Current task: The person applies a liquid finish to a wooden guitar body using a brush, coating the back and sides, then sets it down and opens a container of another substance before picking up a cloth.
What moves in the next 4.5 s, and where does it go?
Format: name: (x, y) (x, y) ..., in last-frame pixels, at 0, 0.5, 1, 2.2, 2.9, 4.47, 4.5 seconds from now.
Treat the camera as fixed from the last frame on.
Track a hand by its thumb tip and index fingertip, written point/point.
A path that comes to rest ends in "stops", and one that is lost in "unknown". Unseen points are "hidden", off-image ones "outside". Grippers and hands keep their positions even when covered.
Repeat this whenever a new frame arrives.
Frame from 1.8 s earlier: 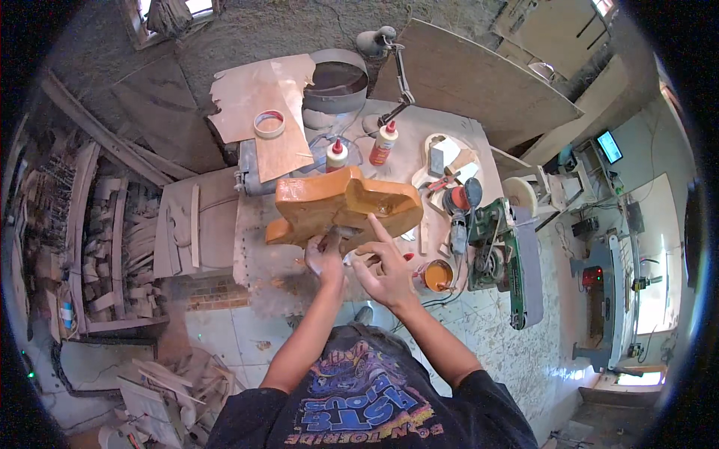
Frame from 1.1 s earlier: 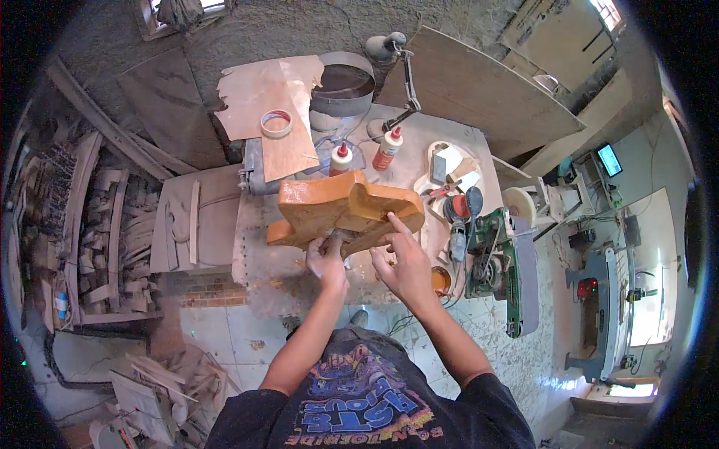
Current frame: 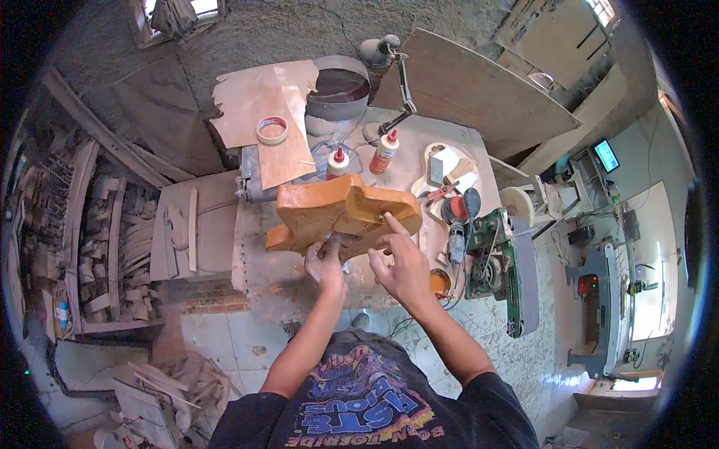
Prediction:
orange wooden guitar body: (344, 213) (342, 211) (342, 211) (340, 211) (339, 210) (322, 212) (321, 211)
left hand: (335, 239)/(329, 239) (334, 237)/(327, 239) (334, 240)/(326, 240) (332, 238)/(324, 235) (333, 237)/(324, 237) (318, 238)/(310, 240) (317, 238)/(310, 241)
right hand: (375, 253)/(387, 243) (378, 253)/(388, 242) (379, 247)/(391, 235) (377, 253)/(387, 241) (377, 251)/(386, 239) (421, 225)/(414, 227) (421, 226)/(413, 228)

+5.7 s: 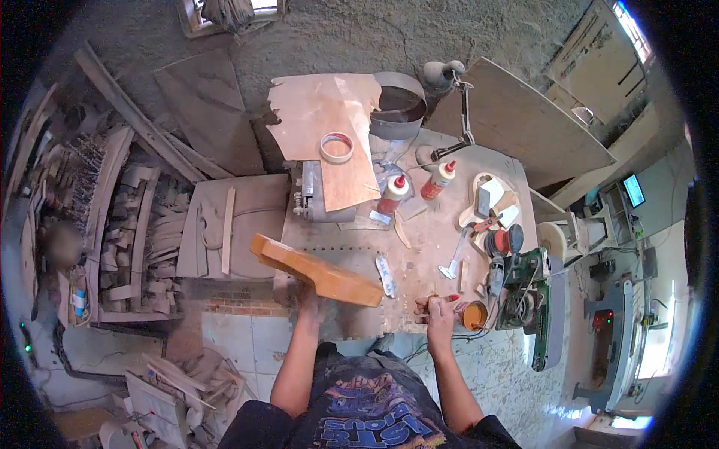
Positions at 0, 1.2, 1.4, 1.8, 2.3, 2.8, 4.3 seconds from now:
orange wooden guitar body: (319, 273) (316, 286) (317, 275) (319, 256) (326, 246) (326, 238) (314, 236)
left hand: (313, 276)/(313, 271) (303, 284)/(314, 280) (311, 276)/(311, 273) (319, 266)/(315, 267) (319, 262)/(318, 262) (310, 256)/(320, 258) (259, 388)/(258, 387)
right hand: (433, 299)/(423, 304) (393, 285)/(389, 291) (394, 282)/(390, 288) (395, 282)/(391, 288) (396, 285)/(391, 289) (405, 293)/(395, 294) (401, 325)/(389, 331)

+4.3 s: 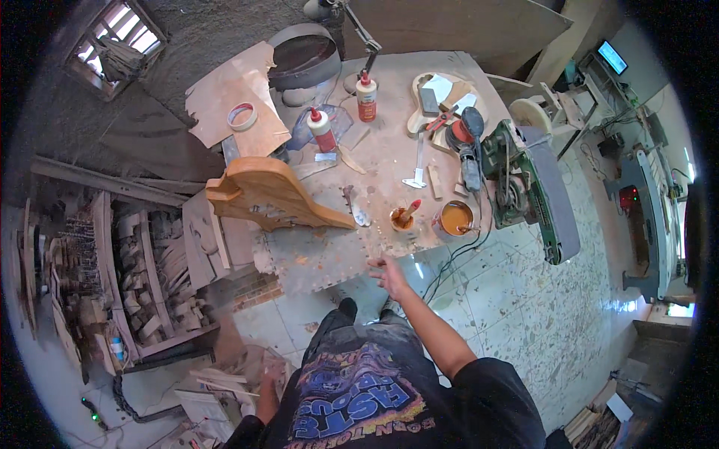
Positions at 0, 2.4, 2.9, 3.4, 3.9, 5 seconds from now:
left hand: (283, 359)/(285, 359) (570, 349)/(568, 341) (572, 347)/(571, 341) (603, 368)/(602, 362) (604, 396)/(604, 394) (635, 409)/(633, 409)
right hand: (385, 253)/(376, 263) (467, 398)/(467, 398) (535, 423)/(534, 422) (551, 425)/(550, 425) (556, 446)/(554, 446) (614, 442)/(613, 446)

